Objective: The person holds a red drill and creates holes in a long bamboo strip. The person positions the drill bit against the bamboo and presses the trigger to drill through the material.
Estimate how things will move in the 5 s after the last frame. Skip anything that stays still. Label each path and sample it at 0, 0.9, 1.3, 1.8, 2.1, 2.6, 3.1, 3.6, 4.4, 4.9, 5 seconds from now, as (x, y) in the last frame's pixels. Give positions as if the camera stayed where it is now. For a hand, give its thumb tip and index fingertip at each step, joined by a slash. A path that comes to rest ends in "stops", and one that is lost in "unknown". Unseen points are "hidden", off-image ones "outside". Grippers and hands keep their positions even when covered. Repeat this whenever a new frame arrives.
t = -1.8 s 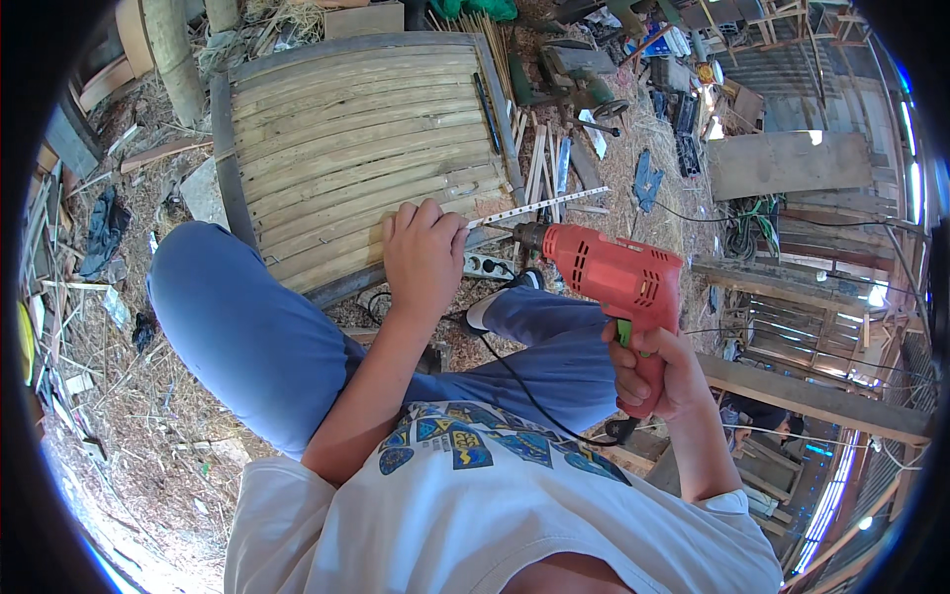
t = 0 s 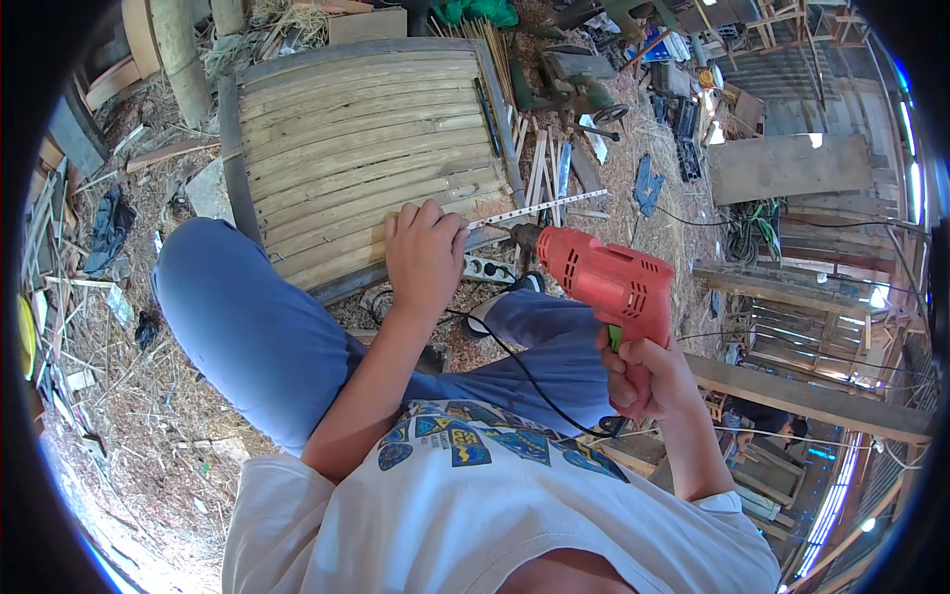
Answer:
red electric drill: (612, 281) (615, 279) (621, 269) (630, 260) (633, 249) (622, 233) stops
right hand: (621, 349)/(601, 332) (622, 344)/(605, 320) (634, 334)/(617, 308) (647, 331)/(632, 312) (651, 319)/(641, 311) (644, 299)/(642, 289) stops

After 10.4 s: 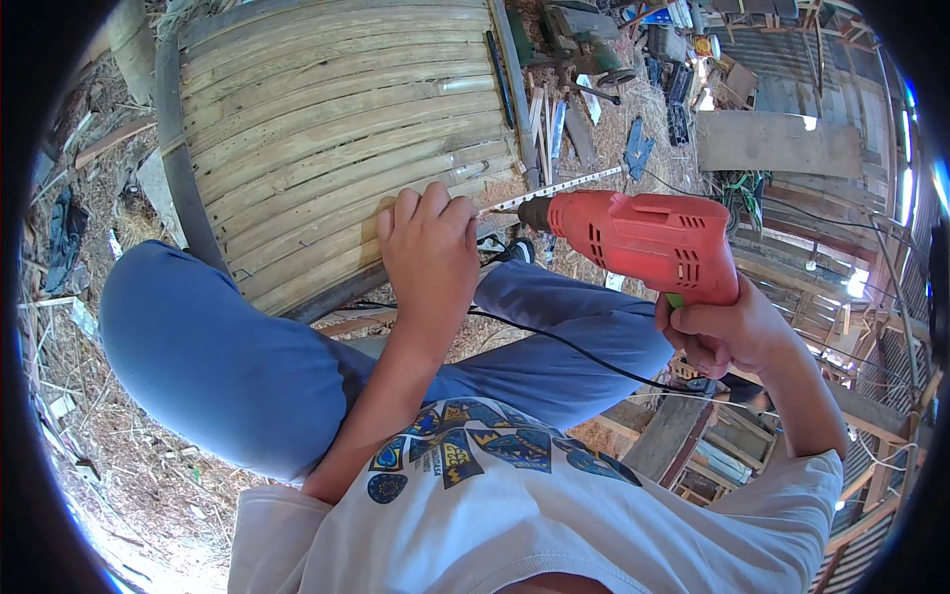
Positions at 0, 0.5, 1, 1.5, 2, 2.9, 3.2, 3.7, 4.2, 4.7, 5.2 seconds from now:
red electric drill: (650, 242) (650, 242) (651, 235) (709, 229) (667, 221) (690, 225) (685, 230) (685, 238) (682, 238) (658, 238) (643, 278)
long bamboo strip with holes: (521, 199) (514, 201) (507, 203) (512, 200) (486, 203) (501, 185) (507, 181) (503, 185) (499, 187) (481, 195) (521, 192)
right hand: (673, 320)/(664, 311) (670, 317)/(667, 307) (676, 315)/(667, 300) (715, 304)/(693, 271) (665, 287)/(644, 250) (681, 281)/(660, 250) (675, 285)/(656, 260) (673, 292)/(654, 268) (669, 296)/(650, 268) (644, 300)/(633, 277) (638, 344)/(628, 323)

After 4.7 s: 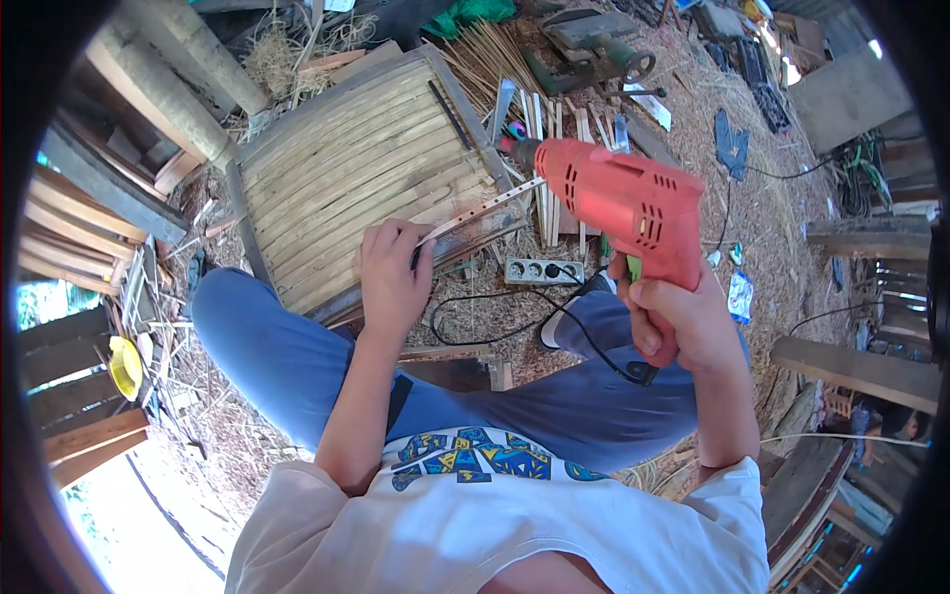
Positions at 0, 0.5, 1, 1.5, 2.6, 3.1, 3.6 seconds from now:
red electric drill: (629, 200) (604, 252) (583, 252) (577, 252) (586, 252) (582, 237) (552, 198)
long bamboo strip with holes: (468, 217) (493, 203) (493, 206) (491, 207) hidden (489, 208) (469, 218)
right hand: (632, 284)/(618, 260) (616, 342)/(605, 316) (600, 350)/(593, 323) (595, 349)/(588, 322) (604, 344)/(596, 313) (592, 308)/(603, 302) (571, 279)/(602, 284)

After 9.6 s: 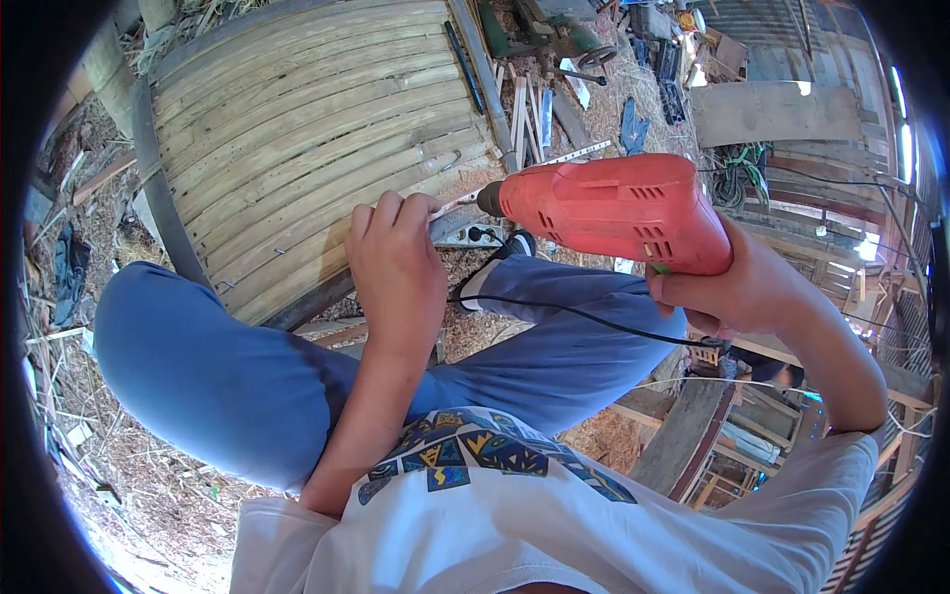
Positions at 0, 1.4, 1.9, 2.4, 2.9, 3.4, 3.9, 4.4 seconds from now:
red electric drill: (623, 209) (619, 209) (615, 208) (616, 206) (665, 216) (674, 175) (666, 214) (666, 224)
long bamboo strip with holes: (472, 196) (470, 197) (469, 197) (467, 198) (472, 194) (481, 186) (479, 182) (470, 167)
right hand: (654, 286)/(667, 266) (651, 291)/(666, 263) (650, 288)/(664, 266) (651, 290)/(666, 283) (698, 308)/(682, 285) (646, 230)/(633, 202) (656, 255)/(634, 239) (657, 268)/(635, 251)

